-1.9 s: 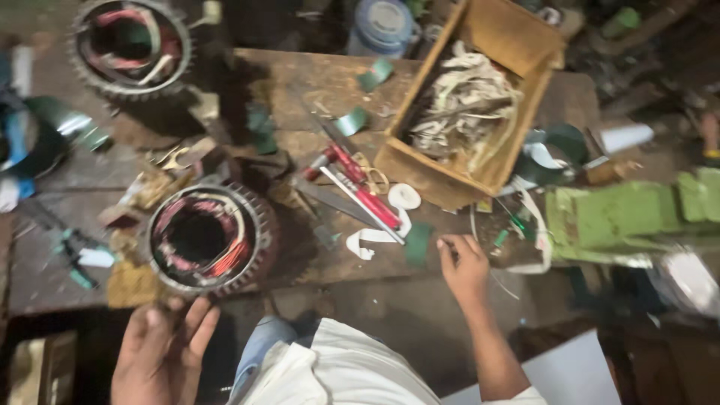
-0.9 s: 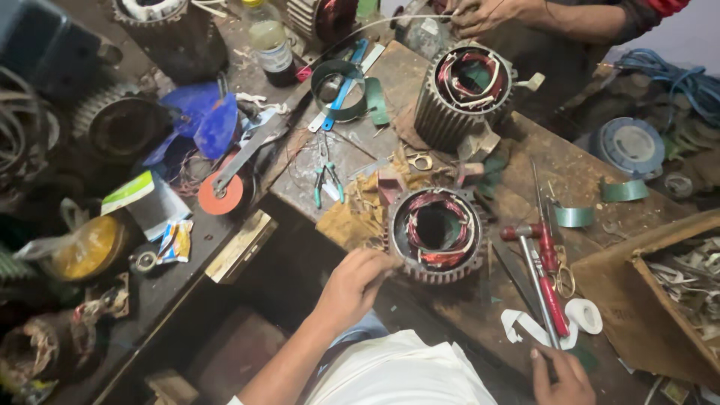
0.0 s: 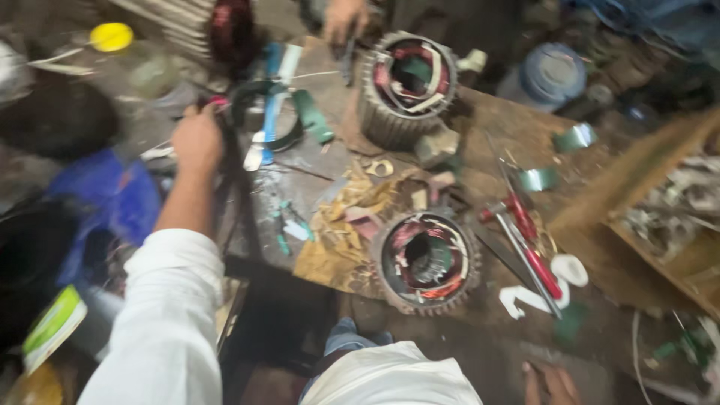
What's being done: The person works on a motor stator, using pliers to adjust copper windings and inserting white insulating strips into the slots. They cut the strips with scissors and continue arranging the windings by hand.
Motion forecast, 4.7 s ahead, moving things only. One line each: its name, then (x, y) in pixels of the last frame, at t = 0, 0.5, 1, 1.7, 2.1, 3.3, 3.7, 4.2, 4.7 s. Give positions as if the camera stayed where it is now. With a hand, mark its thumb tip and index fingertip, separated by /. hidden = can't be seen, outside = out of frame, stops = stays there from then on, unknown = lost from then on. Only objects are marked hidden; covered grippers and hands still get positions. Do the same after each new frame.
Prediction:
brass-handled scissors: (541, 234) (541, 234) (541, 234) (548, 239) (528, 331) (516, 303) (512, 276) (538, 244) (538, 244)
long white insulating sleeve: (309, 75) (309, 78) (308, 80) (293, 100) (581, 195) outside outside hidden hidden
short white sleeve piece: hidden hidden hidden hidden hidden hidden hidden outside (619, 399)
right hand: (526, 357)/(530, 350) (552, 333)/(556, 327) (551, 243)/(556, 235) (573, 278)/(587, 283) (570, 382)/(569, 375) outside (600, 382)/(588, 392) outside outside

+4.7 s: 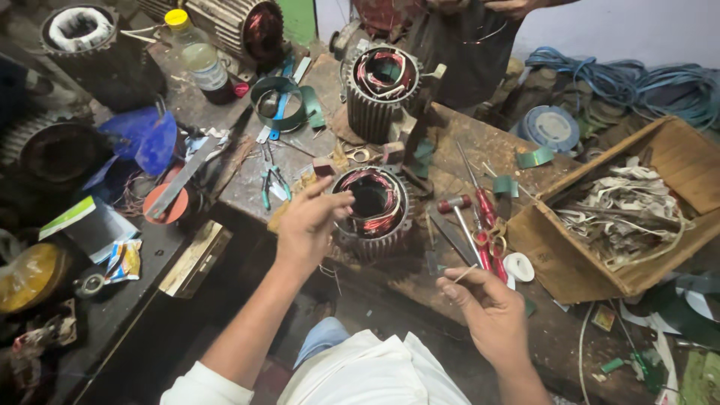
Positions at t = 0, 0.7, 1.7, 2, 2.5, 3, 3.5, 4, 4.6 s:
short white sleeve piece: (464, 276) (425, 212) (347, 220) (332, 209) (312, 195) (296, 183) (316, 190) stops
left hand: (339, 212)/(348, 196) (331, 186)/(339, 181) (278, 187)/(284, 178) (285, 179)/(287, 173) (250, 191)/(257, 176) (280, 168)/(272, 162) (300, 200)/(298, 205) (303, 233)/(302, 242) (277, 181)/(282, 177)
right hand: (451, 290)/(451, 274) (369, 193)/(379, 174) (291, 183)/(297, 174) (288, 177)/(292, 169) (255, 216)/(252, 193) (289, 230)/(299, 208) (427, 251)/(432, 239) (471, 264)/(474, 253) (396, 208)/(399, 198)

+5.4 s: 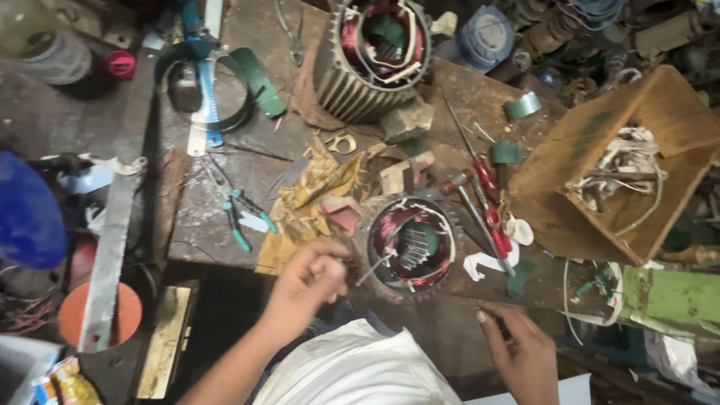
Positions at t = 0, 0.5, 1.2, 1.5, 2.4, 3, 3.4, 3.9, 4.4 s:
open cardboard box: (613, 169) (613, 169) (613, 169) (613, 169) (613, 169) (613, 169) (613, 169) (613, 169) (609, 190)
bunch of white tape and sleeve scraps: (619, 171) (619, 171) (619, 171) (619, 171) (619, 171) (619, 171) (650, 179) outside outside
left hand: (335, 266)/(345, 258) (329, 296)/(336, 297) (351, 368)/(355, 371) (378, 384)/(382, 383) (538, 350)/(529, 339) (568, 358)/(566, 348) (445, 347)/(437, 340) (601, 344)/(611, 329) (628, 284)/(643, 266)
right hand: (483, 318)/(486, 304) (541, 296)/(543, 288) (602, 279)/(604, 272) (578, 271)/(579, 256) (663, 274)/(682, 258) (683, 230)/(678, 212) (631, 209)/(621, 208) (705, 256)/outside (650, 317)/(655, 309)

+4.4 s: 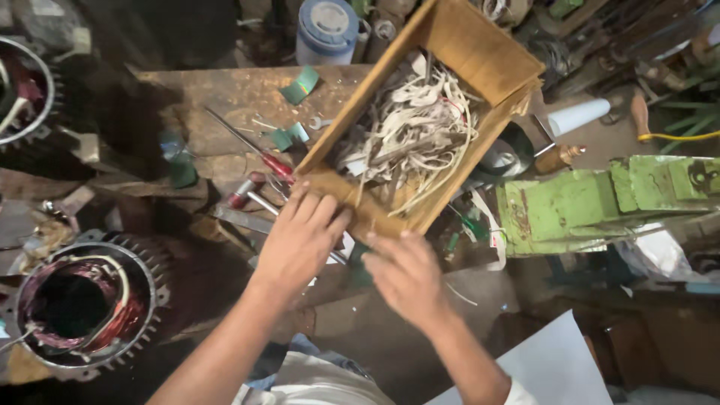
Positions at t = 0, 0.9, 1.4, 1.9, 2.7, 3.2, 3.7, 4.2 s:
open cardboard box: (416, 121) (419, 129) (407, 127) (403, 117) (386, 145) (381, 181) (357, 207) (388, 239)
bunch of white tape and sleeve scraps: (414, 126) (414, 126) (362, 142) (360, 166) (379, 163) (368, 183) (350, 196) (350, 196)
left hand: (332, 238)/(345, 208) (315, 262)/(330, 243) (311, 261)/(331, 237) (316, 245)/(334, 224) (331, 255)/(352, 231) (329, 254)/(344, 235) (324, 240)/(342, 214) (390, 310)/(410, 297)
right hand: (374, 268)/(369, 257) (354, 296)/(350, 276) (363, 169)/(381, 115) (368, 209)/(352, 168) (364, 221)/(359, 173) (358, 223)/(345, 194) (382, 230)/(381, 198) outside

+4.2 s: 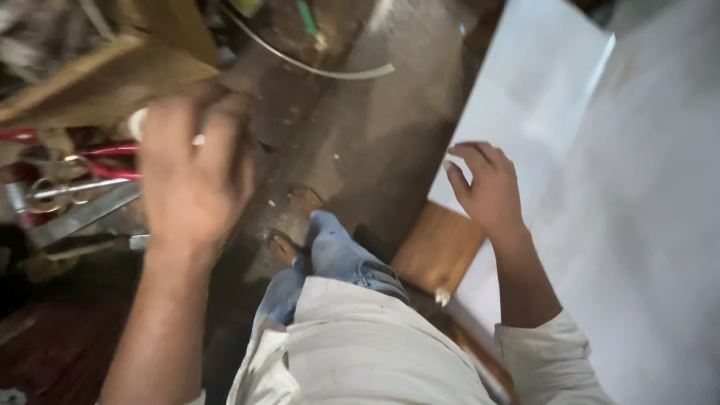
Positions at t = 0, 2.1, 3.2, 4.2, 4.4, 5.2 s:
brass-handled scissors: (59, 183) (59, 183) (59, 183) (59, 183) (54, 83) (213, 130)
cream insulating sleeve strip: hidden (383, 86) outside (37, 187) (19, 158) (80, 164)
right hand: (446, 166)/(451, 152) (377, 106)/(374, 106) (48, 277)/(36, 267) (50, 126)/(28, 102) (51, 93)/(63, 92) (243, 141)/(258, 143)

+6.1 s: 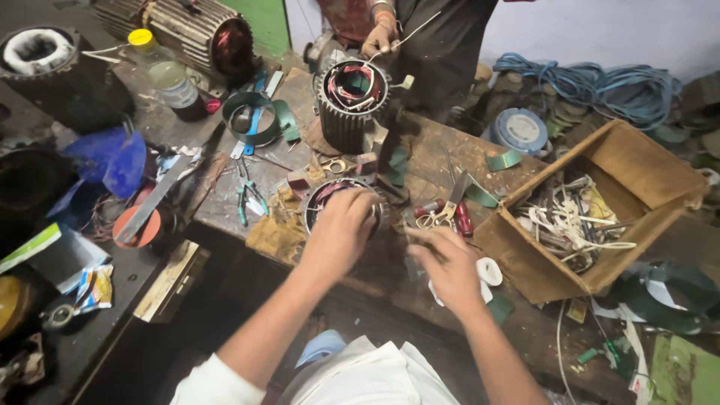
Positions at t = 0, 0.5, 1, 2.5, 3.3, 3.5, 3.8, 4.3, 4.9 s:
brass-handled scissors: (448, 208) (448, 208) (448, 208) (448, 208) (448, 208) (448, 208) (442, 210) (457, 309) outside
cream insulating sleeve strip: (414, 233) (372, 212) (478, 317) hidden hidden hidden hidden hidden hidden
left hand: (366, 227)/(376, 200) (345, 194)/(348, 186) (372, 236)/(371, 225) (288, 241)/(296, 212) (299, 283)/(302, 276) (321, 309)/(324, 304) (321, 333)/(323, 328) (487, 337)/(509, 319) (568, 266)/(569, 266)
right hand: (418, 250)/(414, 234) (382, 231)/(384, 221) (454, 296)/(454, 287) (357, 224)/(369, 212) (463, 287)/(465, 280) (429, 255)/(435, 241) (421, 225)/(427, 225) (467, 348)/(461, 343) outside

